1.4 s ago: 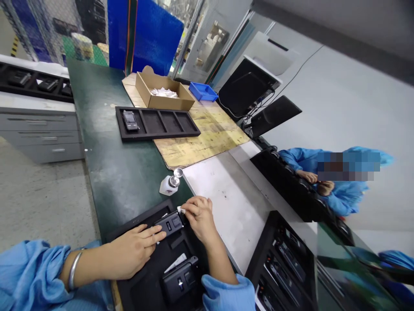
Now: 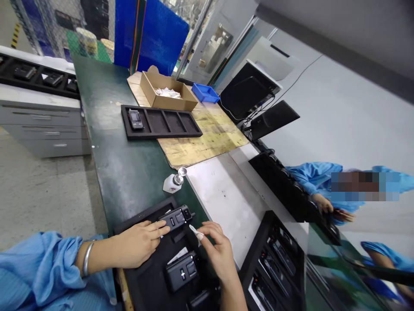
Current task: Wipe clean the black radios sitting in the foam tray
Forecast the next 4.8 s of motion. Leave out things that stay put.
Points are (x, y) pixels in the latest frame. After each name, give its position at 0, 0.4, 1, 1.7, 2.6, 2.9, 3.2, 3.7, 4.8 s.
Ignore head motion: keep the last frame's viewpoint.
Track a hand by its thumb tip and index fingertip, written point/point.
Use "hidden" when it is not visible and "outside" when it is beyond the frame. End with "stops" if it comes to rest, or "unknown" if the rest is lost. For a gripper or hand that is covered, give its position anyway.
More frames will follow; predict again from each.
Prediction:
small white wipe: (196, 232) (166, 246) (175, 224) (172, 217) (182, 263) (178, 269) (200, 254) (206, 261) outside
left hand: (155, 250)/(164, 244) (161, 247)/(164, 238) (153, 243)/(163, 235) (151, 241)/(160, 235) (159, 293)/(166, 287) (159, 298)/(173, 292) (159, 296)/(178, 291) (160, 292)/(178, 291) outside
right hand: (196, 232)/(195, 235) (169, 242)/(169, 247) (177, 230)/(174, 225) (173, 220)/(170, 219) (185, 273)/(181, 268) (188, 277)/(183, 272) (207, 259)/(203, 259) (209, 268)/(205, 269) outside

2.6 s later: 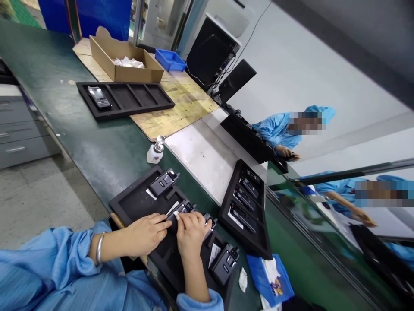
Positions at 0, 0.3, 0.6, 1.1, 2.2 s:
small white wipe: (177, 214) (175, 218) (190, 202) (195, 207) (227, 241)
left hand: (163, 239)/(168, 234) (164, 241)/(174, 234) (163, 240)/(177, 232) (163, 237)/(177, 232) (174, 254)/(188, 247)
right hand: (180, 219)/(177, 218) (183, 221)/(179, 220) (195, 204)/(192, 206) (198, 211)/(196, 213) (232, 242)/(229, 242)

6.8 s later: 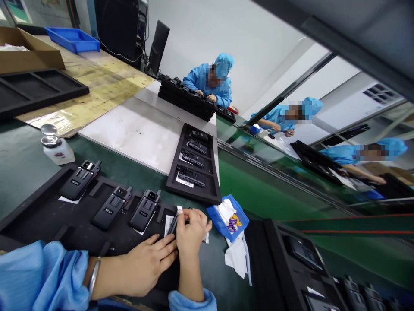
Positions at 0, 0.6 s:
small white wipe: (179, 211) (177, 230)
left hand: (153, 271)/(179, 252) (161, 276)/(174, 260)
right hand: (182, 213)/(181, 214) (183, 234)/(180, 233)

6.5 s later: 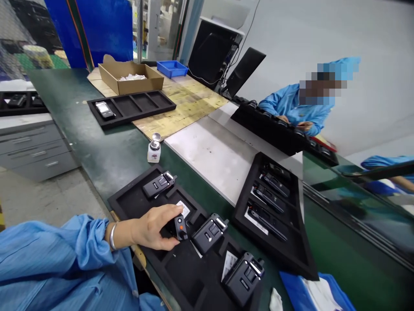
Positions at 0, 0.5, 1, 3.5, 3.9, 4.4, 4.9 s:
small white wipe: hidden hidden hidden outside (275, 301) (165, 155) (155, 145)
black handheld radio: (158, 184) (158, 184) (158, 184) (162, 178) (167, 177) (144, 189) (144, 190)
black handheld radio: (175, 228) (177, 230) (175, 210) (174, 205) stops
left hand: (177, 239)/(181, 207) (175, 241)/(180, 211) (180, 221)/(182, 190) (168, 182)/(166, 163) (168, 183)/(169, 162) (145, 199)/(138, 169) (143, 199)/(138, 170)

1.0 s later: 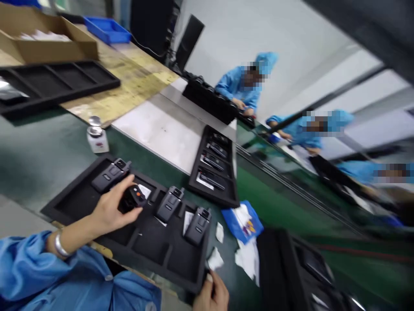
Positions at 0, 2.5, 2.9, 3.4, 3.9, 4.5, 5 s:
small white wipe: hidden (213, 248) (218, 234) (110, 144) (98, 135) (74, 185) (78, 189)
black handheld radio: (110, 175) (115, 170) (120, 168) (88, 187) (87, 187) (79, 196) (76, 199)
left hand: (138, 206)/(132, 177) (121, 173)/(116, 153) (122, 173)/(120, 151) (96, 196)/(74, 167) (93, 197)/(75, 168) (90, 202)/(70, 173) (87, 205)/(68, 175)

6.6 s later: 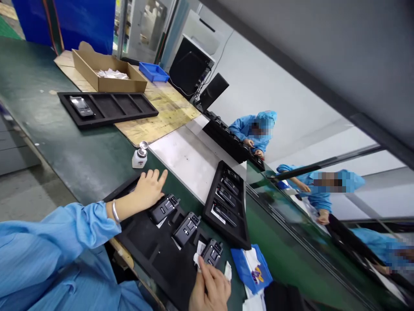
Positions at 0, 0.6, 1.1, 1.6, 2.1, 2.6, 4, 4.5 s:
small white wipe: (197, 258) (192, 241) (164, 222) (175, 223) (189, 246) (185, 239) (196, 218) (215, 277)
black handheld radio: (164, 208) (162, 226) (157, 226) (157, 229) (160, 231) (162, 229) (166, 215) (168, 206)
left hand: (165, 193)/(169, 172) (163, 238)/(170, 204) (156, 238)/(164, 202) (158, 238)/(166, 205) (163, 240)/(169, 208) (165, 239)/(172, 207) (170, 223)/(176, 192) (199, 226)/(202, 198)
right hand: (202, 265)/(199, 255) (198, 251)/(194, 243) (178, 227)/(168, 222) (182, 230)/(172, 225) (196, 250)/(192, 246) (190, 244)/(187, 239) (201, 223)/(194, 218) (218, 285)/(217, 275)

